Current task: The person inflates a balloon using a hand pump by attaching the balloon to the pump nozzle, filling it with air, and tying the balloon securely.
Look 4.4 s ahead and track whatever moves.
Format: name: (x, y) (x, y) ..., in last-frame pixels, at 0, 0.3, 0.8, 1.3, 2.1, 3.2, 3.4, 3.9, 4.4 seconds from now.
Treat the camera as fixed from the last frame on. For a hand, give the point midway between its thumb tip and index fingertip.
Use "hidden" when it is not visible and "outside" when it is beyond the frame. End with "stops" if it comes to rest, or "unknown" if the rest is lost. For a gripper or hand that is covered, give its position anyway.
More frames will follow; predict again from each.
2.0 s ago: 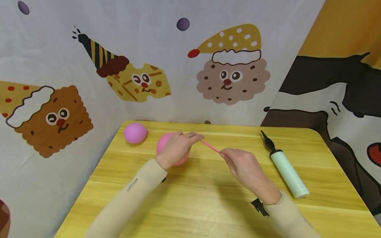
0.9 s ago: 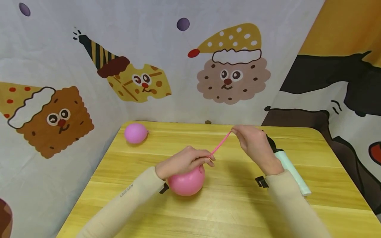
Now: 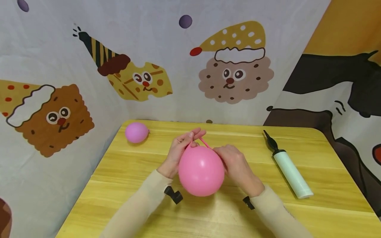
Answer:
large pink balloon: (202, 171) (202, 176) (193, 163) (188, 154) (201, 175) (196, 185) stops
left hand: (198, 131) (207, 141) (213, 150) (213, 151) (214, 154) (211, 161) (211, 162) stops
right hand: (214, 155) (214, 159) (216, 159) (216, 162) (216, 147) (212, 159) (212, 161) (213, 162) (216, 162)

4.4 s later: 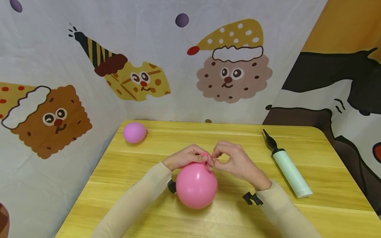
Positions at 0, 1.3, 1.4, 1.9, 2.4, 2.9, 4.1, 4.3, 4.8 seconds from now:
large pink balloon: (196, 186) (202, 183) (201, 181) (199, 172) (200, 169) (201, 171) (203, 176) stops
left hand: (211, 164) (214, 162) (213, 161) (212, 154) (215, 150) stops
right hand: (214, 162) (217, 164) (214, 161) (213, 151) (215, 147) (216, 149) (214, 155) (214, 155) (217, 150)

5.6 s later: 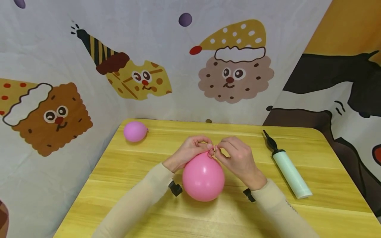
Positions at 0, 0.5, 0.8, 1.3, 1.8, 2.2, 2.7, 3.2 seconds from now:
large pink balloon: (204, 178) (200, 179) (205, 179) (210, 173) (210, 170) stops
left hand: (214, 148) (214, 155) (212, 161) (213, 153) (211, 145) (210, 142) (211, 142) (214, 144)

